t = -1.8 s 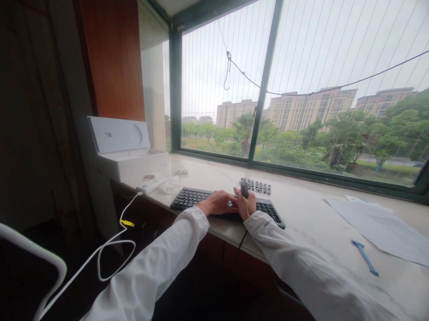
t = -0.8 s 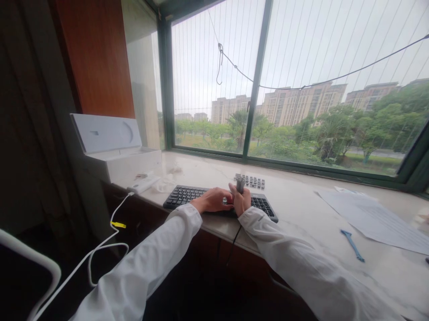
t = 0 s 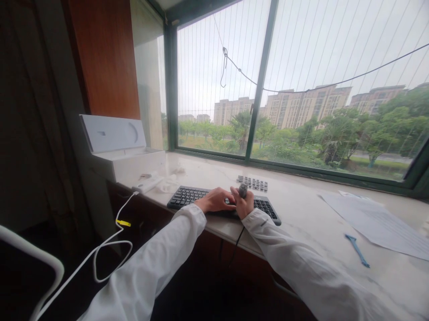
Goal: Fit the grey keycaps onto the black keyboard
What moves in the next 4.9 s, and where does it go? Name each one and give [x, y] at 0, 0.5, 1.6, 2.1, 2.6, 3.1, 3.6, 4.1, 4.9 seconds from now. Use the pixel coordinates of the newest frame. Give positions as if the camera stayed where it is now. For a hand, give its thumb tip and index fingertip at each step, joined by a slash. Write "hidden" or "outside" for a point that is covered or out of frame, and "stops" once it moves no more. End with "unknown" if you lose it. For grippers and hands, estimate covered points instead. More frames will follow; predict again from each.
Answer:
long grey spacebar keycap: [243, 191] [254, 174] [240, 186] [237, 194] stops
left hand: [235, 208]/[234, 205] [231, 192]/[232, 193] [225, 188]/[226, 190] [226, 194]/[225, 193] stops
right hand: [232, 187]/[238, 201] [243, 175]/[249, 185] [235, 194]/[240, 196] [239, 207]/[240, 203] stops

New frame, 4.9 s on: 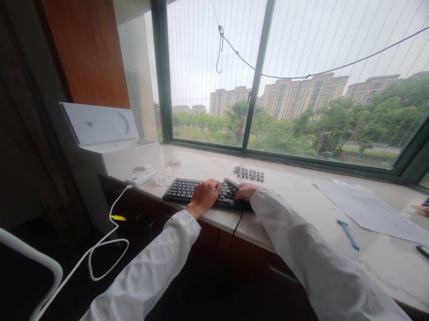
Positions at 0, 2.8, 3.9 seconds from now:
long grey spacebar keycap: [232, 185] [246, 177] [262, 183]
small grey keycap: [219, 185] hidden [227, 177]
left hand: [223, 186]/[221, 185] [220, 186]/[220, 186] [225, 180]/[226, 175]
right hand: [235, 199]/[236, 195] [242, 189]/[247, 187] [270, 187]/[267, 185]

